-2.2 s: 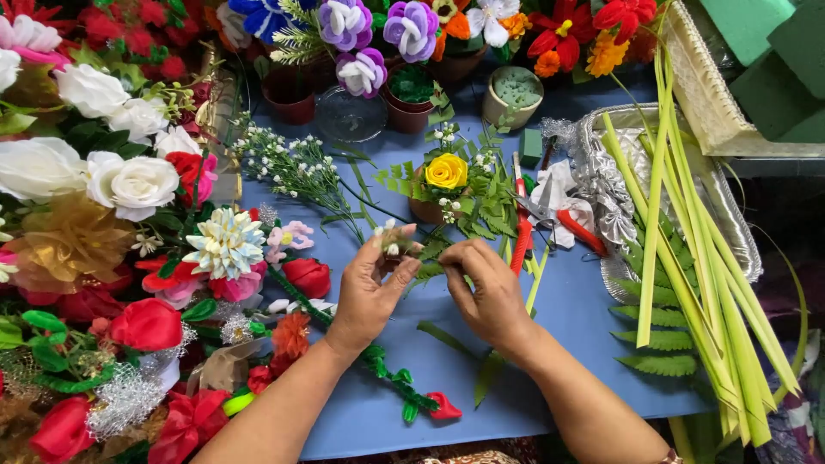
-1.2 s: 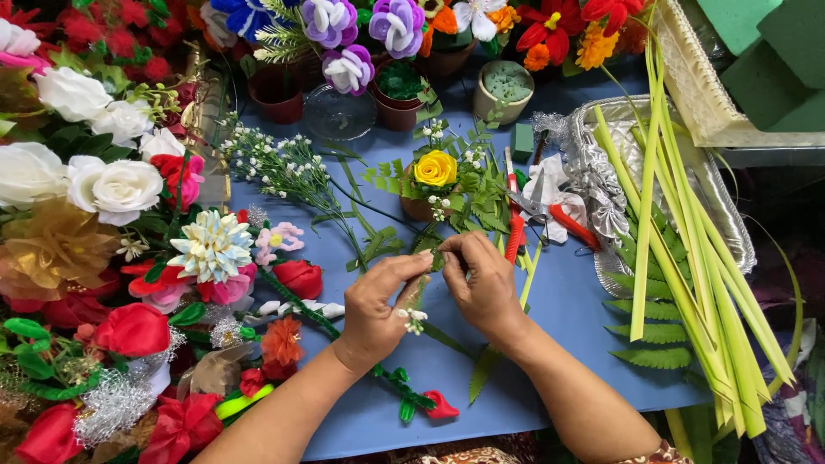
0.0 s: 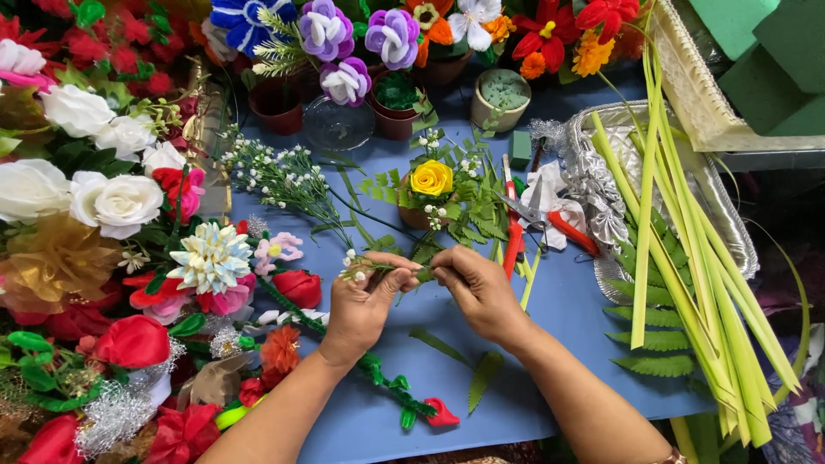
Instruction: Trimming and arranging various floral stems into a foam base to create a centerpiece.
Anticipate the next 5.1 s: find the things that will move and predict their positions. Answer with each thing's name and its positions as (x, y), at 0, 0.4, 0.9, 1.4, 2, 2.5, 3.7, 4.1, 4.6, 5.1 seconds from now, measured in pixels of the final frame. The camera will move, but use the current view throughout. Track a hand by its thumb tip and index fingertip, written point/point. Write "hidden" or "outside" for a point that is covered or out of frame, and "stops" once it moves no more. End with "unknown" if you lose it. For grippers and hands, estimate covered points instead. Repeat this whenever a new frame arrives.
small sprig of white buds: (374, 268) (368, 260) (368, 260) (368, 257) (367, 250) (369, 258) (370, 251) (370, 260) (391, 283) (439, 322)
left hand: (407, 267)/(413, 266) (399, 260)/(405, 263) (399, 261)/(405, 265) (395, 258)/(405, 266) (393, 254)/(401, 261) (395, 258)/(404, 264) (394, 256)/(403, 261) (396, 257)/(408, 267) (417, 278)/(415, 280) (432, 296)/(443, 290)
right hand: (440, 264)/(429, 270) (431, 285)/(421, 293) (432, 269)/(423, 278) (436, 274)/(424, 280) (425, 285)/(416, 285) (436, 274)/(428, 278) (438, 279)/(428, 284) (436, 277)/(429, 277) (429, 293)/(440, 298) (426, 290)/(439, 291)

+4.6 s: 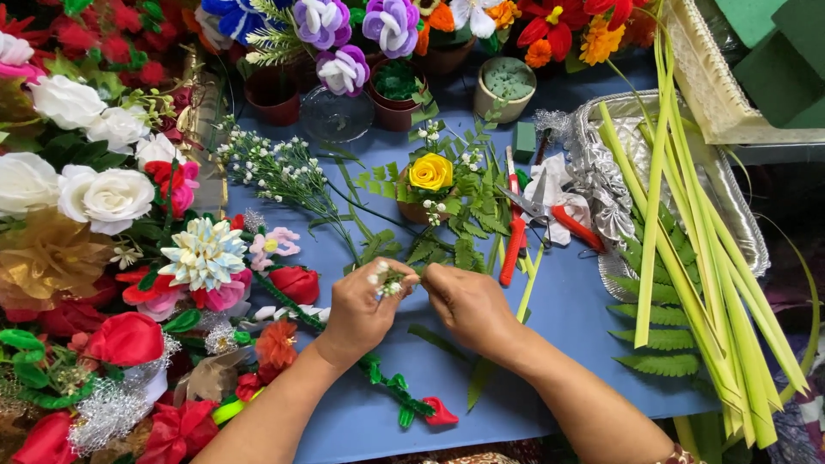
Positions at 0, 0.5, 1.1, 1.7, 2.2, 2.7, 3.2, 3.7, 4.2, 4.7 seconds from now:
small sprig of white buds: (389, 280) (438, 320) (371, 260) (366, 250) (360, 248) (365, 254) (363, 248) (364, 249) (369, 251) (345, 235)
left hand: (415, 276)/(413, 277) (431, 294)/(442, 288) (400, 261)/(408, 265) (394, 254)/(403, 263) (389, 250)/(399, 260) (393, 255)/(406, 263) (387, 251)/(399, 257) (385, 253)/(396, 256) (412, 267)/(419, 253) (377, 255)/(396, 267)
right hand: (428, 290)/(439, 295) (425, 287)/(438, 287) (435, 265)/(425, 277) (429, 276)/(415, 291) (424, 274)/(413, 287) (431, 271)/(418, 275) (429, 273)/(416, 280) (429, 270)/(413, 281) (435, 269)/(424, 284) (462, 242)/(468, 238)

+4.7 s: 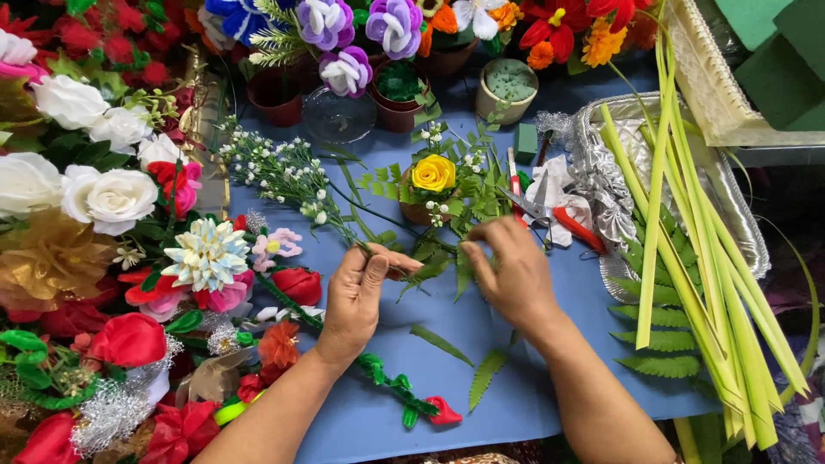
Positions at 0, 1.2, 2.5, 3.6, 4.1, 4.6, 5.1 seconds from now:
small sprig of white buds: (348, 235) (345, 214) (336, 199) (381, 235) (394, 236) (407, 246) (418, 301)
red-handled shears: (538, 214) (532, 213) (592, 180) (609, 182) (603, 179) (610, 194) (566, 265)
crumpled white tissue: (554, 196) (554, 196) (557, 181) (544, 201) (542, 198) (543, 222) (501, 261)
left hand: (380, 255)/(399, 267) (373, 245)/(383, 240) (377, 245)/(375, 232) (393, 255)/(400, 259) (396, 256)/(405, 259) (411, 269)/(417, 274) (434, 304)/(433, 305)
right hand: (465, 242)/(470, 238) (521, 245)/(553, 207) (556, 205)/(579, 182) (564, 207)/(582, 199) (575, 218)/(586, 196) (560, 226)/(580, 177) (523, 300)/(520, 255)

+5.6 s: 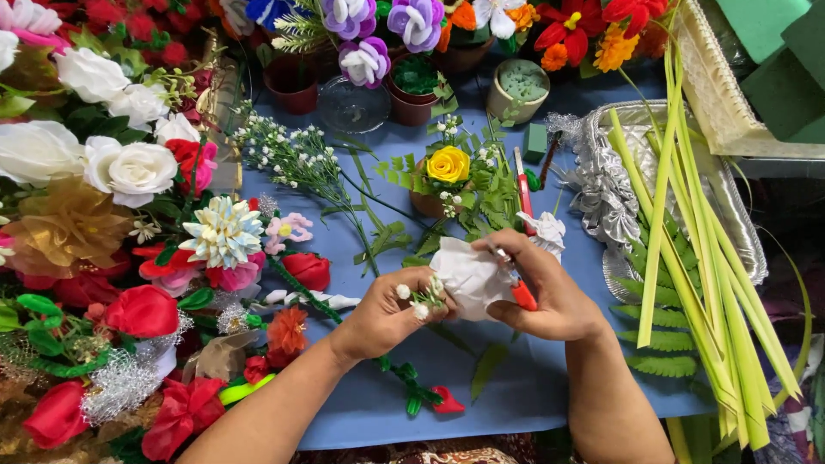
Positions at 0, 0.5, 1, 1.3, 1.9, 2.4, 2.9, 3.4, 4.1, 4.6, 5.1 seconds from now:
small sprig of white buds: (423, 298) (416, 281) (470, 283) (483, 285) (438, 325) (427, 298) (396, 213) (390, 216) (388, 201) (412, 208) (439, 200)
red-handled shears: (513, 276) (543, 255) (588, 236) (578, 241) (506, 270) (594, 231) (652, 183) (693, 199) (492, 267) (458, 268) (442, 273)
crumpled white tissue: (470, 277) (477, 289) (467, 286) (451, 284) (477, 293) (521, 285) (535, 225) stops
left hand: (453, 304)/(446, 313) (441, 304)/(443, 308) (442, 292)/(448, 298) (438, 286)/(445, 289) (441, 292)/(452, 301) (433, 288)/(444, 295) (422, 271)/(434, 276) (417, 269)/(423, 271) (410, 258)/(424, 257) (416, 262)/(422, 262) (431, 271)/(432, 264)
right hand: (487, 305)/(479, 247) (511, 294)/(507, 216) (546, 272)/(561, 191) (539, 279)/(550, 197) (491, 300)/(477, 230) (552, 270)/(554, 202) (604, 202)/(646, 162) (644, 209)/(654, 179) (474, 296)/(483, 242) (452, 300)/(457, 256) (432, 302)/(436, 258)

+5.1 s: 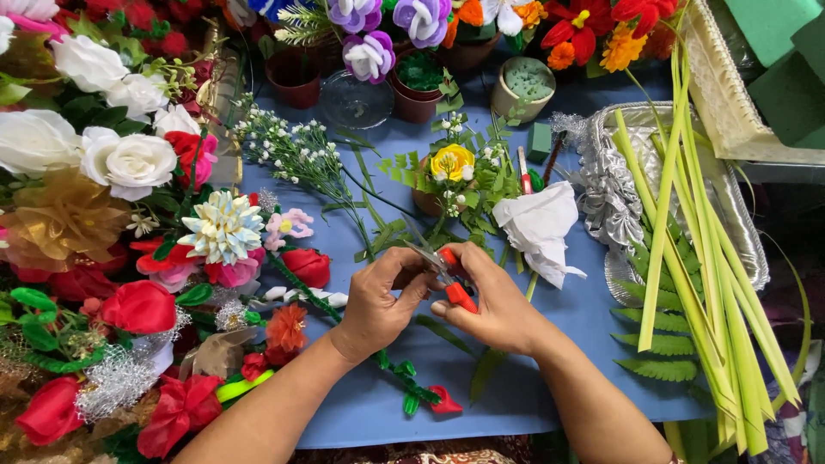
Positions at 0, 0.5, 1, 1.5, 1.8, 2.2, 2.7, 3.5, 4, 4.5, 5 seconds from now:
small sprig of white buds: (443, 200) (446, 207) (455, 215) (456, 214) (451, 211) (444, 214) (441, 214) (424, 212) (388, 222) (401, 207) (458, 208)
red-handled shears: (445, 273) (448, 277) (454, 278) (452, 281) (450, 284) (447, 284) (438, 276) (430, 275) (425, 282) (433, 276) (444, 268)
left hand: (434, 272)/(435, 264) (429, 271)/(436, 270) (429, 273)/(442, 275) (430, 278)/(442, 297) (427, 277)/(435, 295) (420, 275)/(436, 288) (442, 289)/(429, 274) (455, 306)/(436, 245) (461, 314)/(443, 257) (457, 309)/(437, 245) (414, 256)/(427, 254)
right hand: (435, 303)/(439, 259) (441, 307)/(434, 269) (449, 308)/(443, 273) (439, 310)/(437, 276) (439, 313)/(436, 282) (441, 314)/(439, 288) (434, 307)/(442, 283) (430, 306)/(437, 286) (421, 307)/(429, 283) (427, 306)/(437, 280) (441, 298)/(443, 263)

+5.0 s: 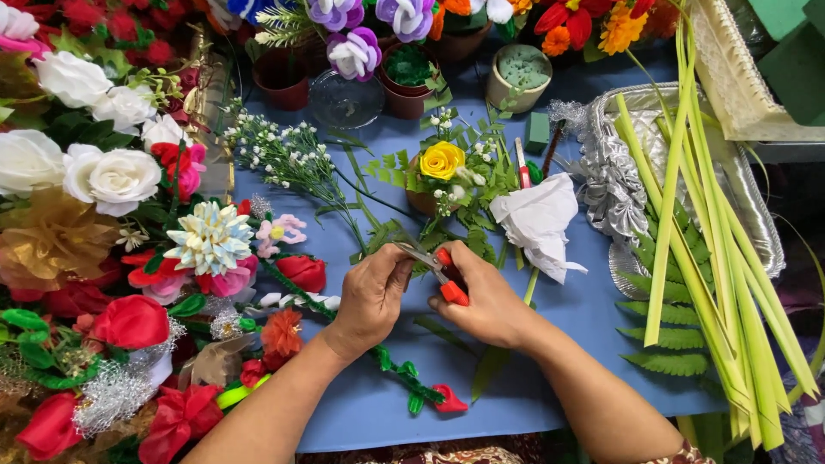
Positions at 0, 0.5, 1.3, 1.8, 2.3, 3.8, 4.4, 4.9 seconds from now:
small sprig of white buds: (449, 206) (469, 217) (462, 222) (452, 220) (439, 216) (441, 198) (423, 178) (425, 179)
red-handled shears: (438, 268) (442, 271) (439, 271) (437, 267) (430, 272) (439, 277) (444, 273) (455, 266)
left hand: (405, 257)/(418, 255) (412, 262)/(421, 268) (412, 263)/(417, 273) (408, 258)/(417, 269) (419, 267)/(431, 251) (470, 348)/(446, 245) (465, 330)/(451, 271) (465, 355)/(445, 232)
right hand: (436, 298)/(437, 263) (436, 304)/(436, 262) (441, 298)/(439, 265) (441, 295)/(441, 262) (436, 300)/(439, 269) (421, 296)/(424, 281) (438, 288)/(451, 292) (448, 278)/(450, 261)

